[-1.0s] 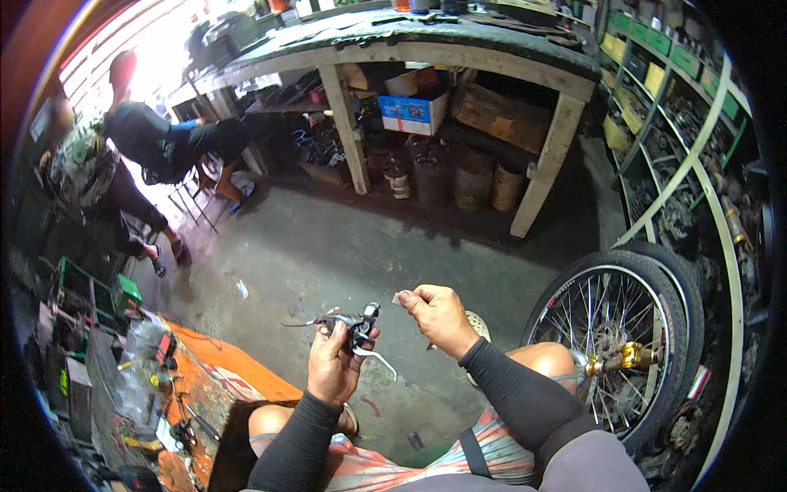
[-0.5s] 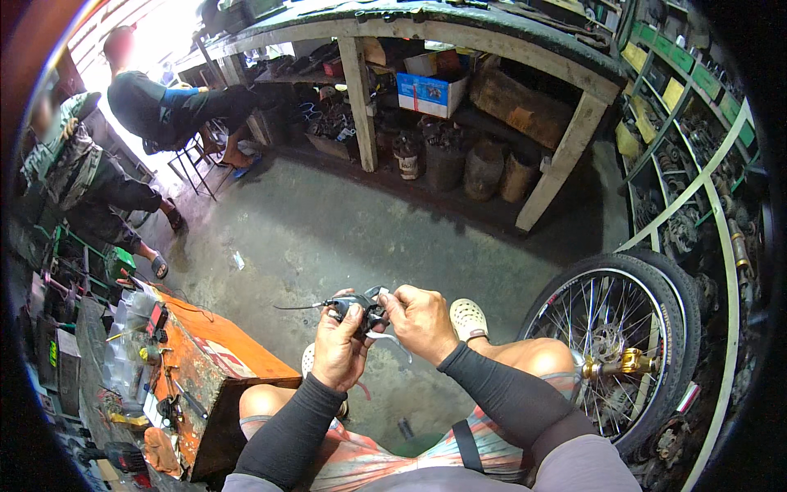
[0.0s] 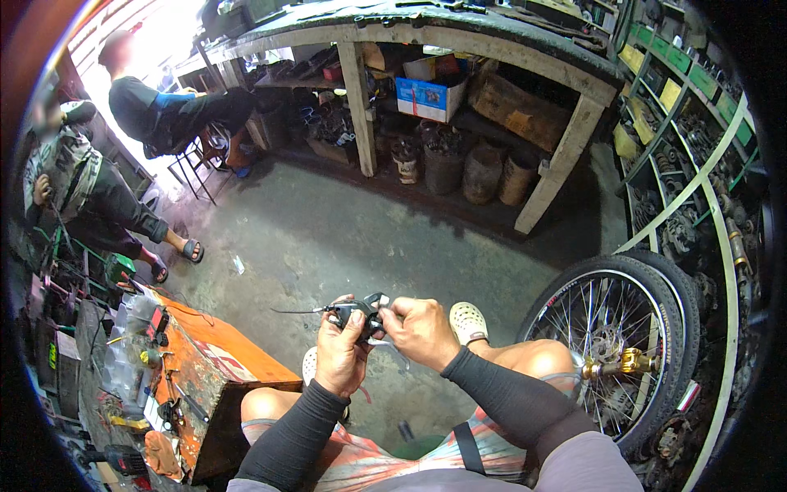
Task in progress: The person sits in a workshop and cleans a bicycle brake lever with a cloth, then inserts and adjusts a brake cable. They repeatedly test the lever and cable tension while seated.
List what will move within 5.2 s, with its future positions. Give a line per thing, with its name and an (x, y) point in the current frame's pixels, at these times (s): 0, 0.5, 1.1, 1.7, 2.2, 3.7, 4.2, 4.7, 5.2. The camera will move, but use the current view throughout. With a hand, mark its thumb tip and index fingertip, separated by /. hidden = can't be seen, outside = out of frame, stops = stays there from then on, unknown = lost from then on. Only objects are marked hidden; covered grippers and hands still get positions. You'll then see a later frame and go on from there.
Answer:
black bicycle brake lever with cable: (360, 317) (364, 318) (365, 319) (370, 320) (358, 320) hidden hidden hidden (291, 314)
dirty grey-beige rag: hidden hidden hidden hidden hidden hidden (175, 467) (167, 453) (124, 255)
small thin scraping tool: (384, 303) (388, 306) (389, 305) (395, 295) (415, 278) hidden hidden hidden hidden
left hand: (359, 313)/(352, 297) (363, 314)/(355, 296) (360, 314)/(354, 297) (363, 316)/(356, 296) (351, 318)/(350, 294) (404, 303)/(388, 291) (382, 308)/(369, 298) (384, 310)/(373, 301) (283, 300)/(298, 300)
right hand: (385, 307)/(394, 318) (387, 313)/(393, 321) (390, 309)/(397, 318) (397, 293)/(404, 306) (417, 272)/(418, 291) (176, 416)/(167, 417) (147, 440)/(146, 437) (186, 445)/(179, 441) (149, 257)/(148, 203)

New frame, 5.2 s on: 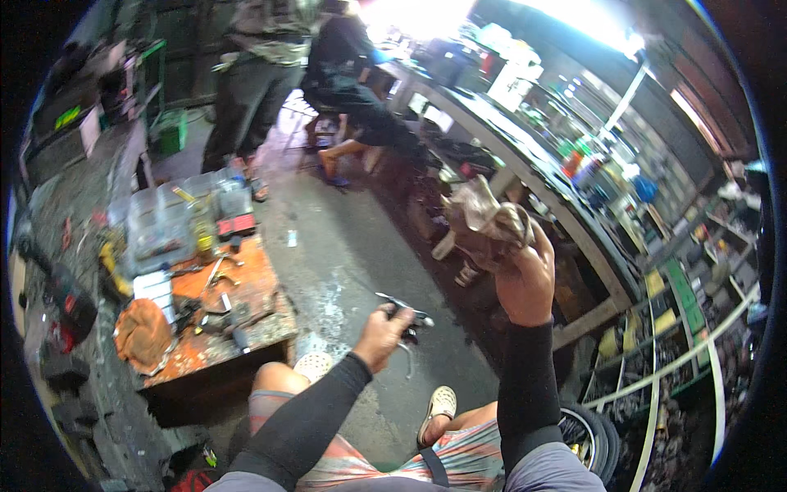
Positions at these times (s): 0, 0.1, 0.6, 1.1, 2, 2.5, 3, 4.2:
black bicycle brake lever with cable: (405, 320) (408, 323) (441, 353) (433, 369) (436, 385) (425, 371) (429, 374) (490, 380)
dirty grey-beige rag: (487, 226) (518, 272) (478, 333) (442, 352) (456, 354) (493, 336) (454, 348) (516, 373)
left hand: (411, 307)/(414, 314) (407, 307)/(411, 313) (445, 346)/(443, 341) (444, 386)/(445, 361) (430, 400)/(428, 380) (424, 388)/(425, 361) (429, 393)/(428, 368) (488, 397)/(490, 373)
right hand: (507, 248)/(490, 209) (531, 287)/(519, 257) (482, 333)/(471, 332) (444, 362)/(444, 347) (447, 364)/(437, 357) (470, 352)/(468, 350) (447, 366)/(453, 358) (512, 371)/(503, 369)

